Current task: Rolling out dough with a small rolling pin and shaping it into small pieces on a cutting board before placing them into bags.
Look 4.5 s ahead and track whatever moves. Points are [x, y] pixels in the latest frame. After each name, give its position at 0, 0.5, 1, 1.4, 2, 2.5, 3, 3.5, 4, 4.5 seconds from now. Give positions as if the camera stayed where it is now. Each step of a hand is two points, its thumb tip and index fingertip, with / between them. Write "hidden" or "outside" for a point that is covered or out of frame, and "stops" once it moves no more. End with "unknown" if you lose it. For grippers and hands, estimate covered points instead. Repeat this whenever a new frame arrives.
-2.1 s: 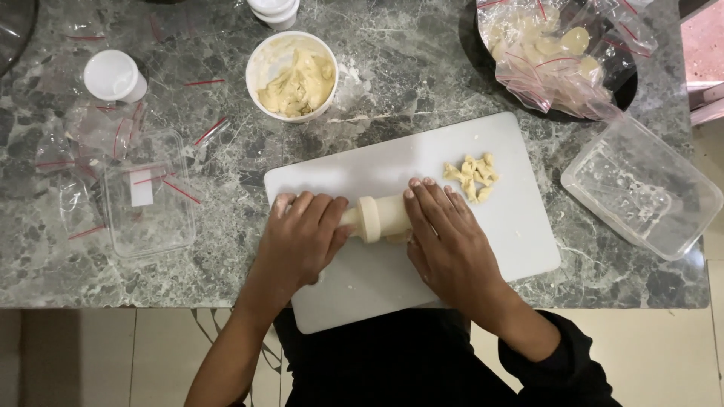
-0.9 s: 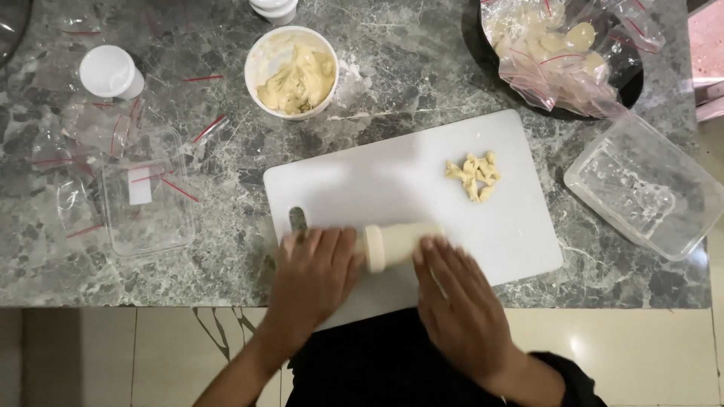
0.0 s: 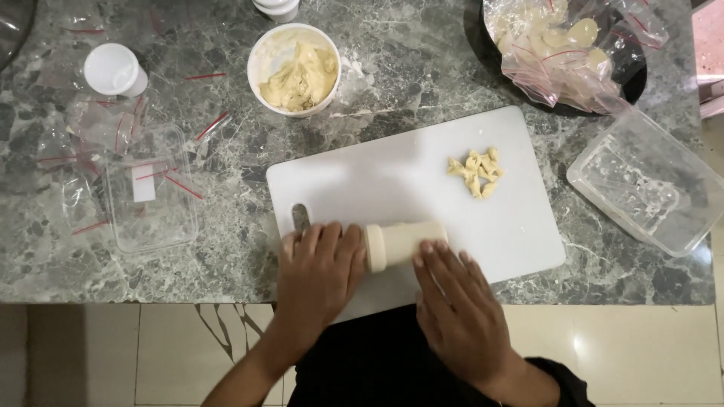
small cream rolling pin: [376, 248] [369, 214] [374, 242] [366, 204] [361, 225] [324, 209] [369, 212] [377, 241] [371, 221] [370, 211]
small flattened dough piece: hidden hidden hidden hidden [390, 231] [399, 214] hidden hidden hidden hidden
left hand: [361, 248]/[353, 235] [352, 199]/[340, 182] [359, 242]/[355, 212] [359, 197]/[351, 166] [355, 247]/[345, 212] [325, 234]/[305, 202] [360, 233]/[355, 191] [364, 256]/[356, 220] [357, 223]/[345, 199] [355, 205]/[339, 188]
right hand: [422, 293]/[415, 258] [407, 238]/[406, 195] [405, 294]/[412, 250] [412, 222]/[400, 174] [400, 236]/[395, 232] [418, 217]/[403, 198] [417, 226]/[401, 183] [417, 279]/[412, 243] [413, 253]/[401, 209] [404, 232]/[398, 188]

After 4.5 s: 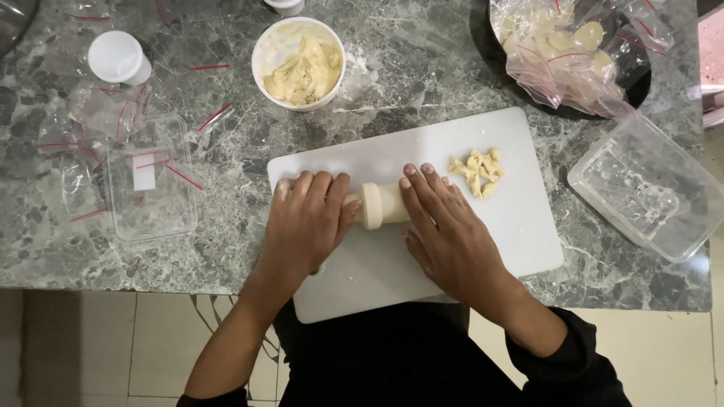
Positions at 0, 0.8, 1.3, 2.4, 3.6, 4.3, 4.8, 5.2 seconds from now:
small cream rolling pin: [372, 206] [369, 208] [373, 219] [360, 192] [361, 209] [359, 193] [363, 211] [359, 184]
left hand: [358, 199]/[342, 182] [357, 206]/[343, 176] [360, 224]/[347, 184] [348, 212]/[341, 179] [349, 228]/[345, 189] [348, 187]/[329, 149] [348, 221]/[340, 182] [346, 175]/[331, 152]
right hand: [405, 228]/[402, 183] [407, 234]/[398, 189] [420, 244]/[405, 212] [414, 198]/[389, 172] [402, 210]/[387, 178] [401, 186]/[395, 133] [414, 225]/[396, 175] [396, 168]/[387, 135]

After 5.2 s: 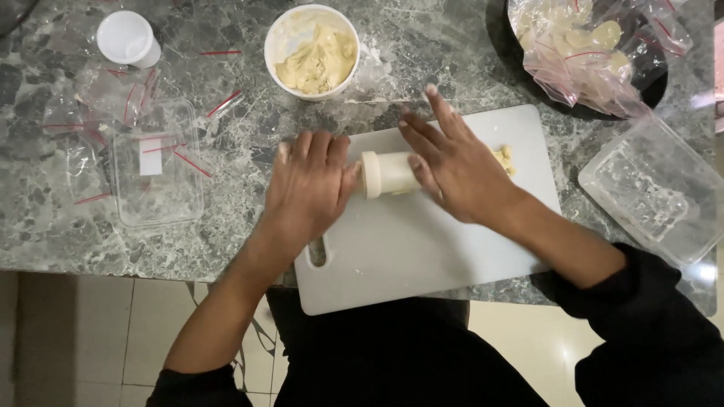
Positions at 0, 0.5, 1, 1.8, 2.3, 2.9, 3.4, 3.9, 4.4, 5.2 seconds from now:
small cream rolling pin: [371, 174] [374, 195] [371, 177] [361, 164] [363, 172] [376, 224] [370, 190] [371, 196] [375, 214] [348, 169]
small flattened dough piece: hidden hidden [399, 195] [397, 190] [403, 210] hidden hidden hidden hidden hidden
left hand: [359, 164]/[343, 141] [361, 200]/[347, 185] [361, 182]/[353, 162] [351, 186]/[341, 157] [351, 193]/[345, 159] [374, 259]/[361, 202] [370, 181]/[345, 142] [373, 206]/[352, 151] [388, 231]/[355, 200] [339, 155]/[313, 165]
right hand: [411, 159]/[401, 125] [411, 206]/[402, 159] [413, 165]/[400, 128] [402, 197]/[396, 195] [432, 164]/[427, 154] [385, 263]/[389, 177] [370, 176]/[384, 98] [374, 217]/[377, 125] [383, 260]/[384, 157] [377, 189]/[366, 144]

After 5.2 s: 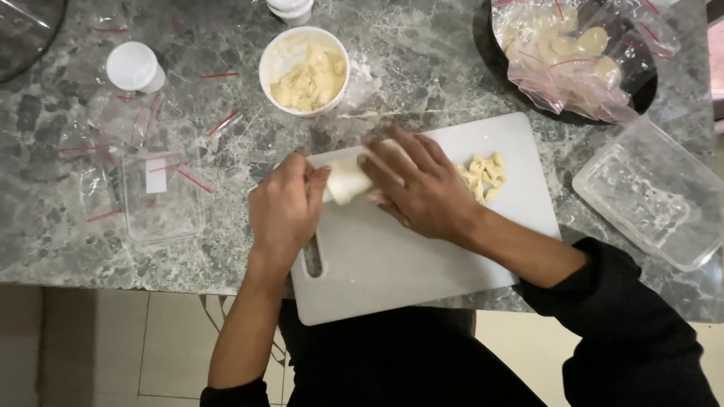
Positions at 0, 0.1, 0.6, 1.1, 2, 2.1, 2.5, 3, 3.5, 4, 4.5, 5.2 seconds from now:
small cream rolling pin: [338, 182] [332, 179] [321, 177] [342, 188] [363, 206] [361, 195] [366, 224] [359, 183] [362, 218] [344, 196] [351, 202] [344, 193]
small flattened dough piece: hidden hidden [376, 213] [392, 200] hidden hidden hidden hidden hidden [389, 177] [391, 192] [391, 197]
left hand: [330, 169]/[307, 179] [323, 169]/[302, 181] [305, 162]/[295, 180] [335, 185]/[321, 178] [342, 184]/[332, 173] [339, 167]/[328, 160] [356, 224]/[347, 183] [347, 149]/[340, 117] [376, 253]/[352, 209] [334, 193]/[329, 203] [336, 189]/[336, 208] [328, 194]/[333, 210]
right hand: [366, 201]/[355, 158] [365, 198]/[356, 180] [379, 208]/[371, 210] [393, 158]/[387, 156] [369, 183]/[373, 133] [368, 159]/[372, 115] [374, 227]/[370, 169] [366, 144]/[363, 89] [378, 208]/[364, 154] [407, 201]/[389, 179] [395, 204]/[390, 201] [412, 178]/[393, 187]

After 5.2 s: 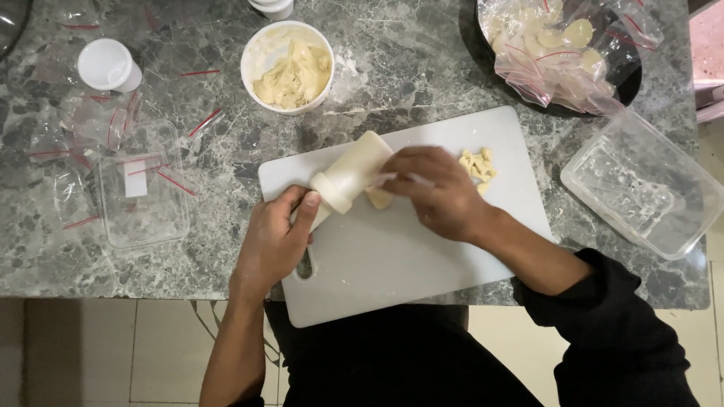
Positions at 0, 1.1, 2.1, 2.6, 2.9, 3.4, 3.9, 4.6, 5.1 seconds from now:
small cream rolling pin: [331, 193] [346, 202] [340, 213] [335, 208] [332, 186] [333, 186] [321, 174] [337, 191] [344, 217]
small flattened dough piece: [379, 197] hidden hidden hidden hidden [376, 169] [376, 209] [371, 202] [371, 202]
left hand: [315, 195]/[321, 211] [334, 207]/[328, 194] [324, 215]/[312, 201] [318, 205]/[309, 195] [305, 203]/[303, 176] [322, 210]/[304, 183] [312, 199]/[292, 177] [320, 207]/[307, 183] [328, 235]/[322, 207]
right hand: [400, 177]/[381, 186] [395, 203]/[401, 202] [388, 222]/[389, 222] [376, 206]/[360, 194] [393, 191]/[377, 156] [391, 181]/[376, 162] [385, 201]/[385, 202] [376, 206]/[362, 151] [386, 251]/[375, 209]

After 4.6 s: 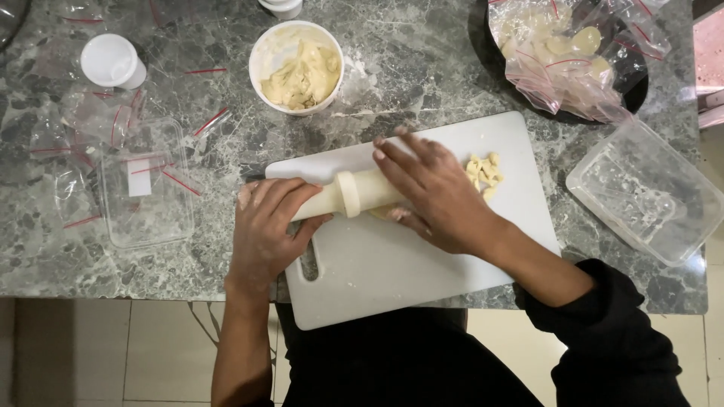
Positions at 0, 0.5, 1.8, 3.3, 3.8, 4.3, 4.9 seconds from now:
small cream rolling pin: [347, 194] [354, 221] [348, 184] [343, 196] [312, 175] [328, 180] [342, 191]
small flattened dough piece: [384, 211] [384, 211] [384, 211] [382, 196] [379, 190] [376, 184] hidden
left hand: [330, 210]/[318, 186] [338, 238]/[331, 210] [331, 192]/[327, 164] [338, 216]/[321, 185] [315, 202]/[290, 176] [327, 204]/[306, 176] [332, 212]/[320, 182]
right hand: [385, 210]/[373, 155] [396, 255]/[386, 213] [385, 220]/[385, 144] [392, 198]/[386, 189] [384, 214]/[374, 213] [412, 174]/[394, 152] [396, 202]/[388, 187]

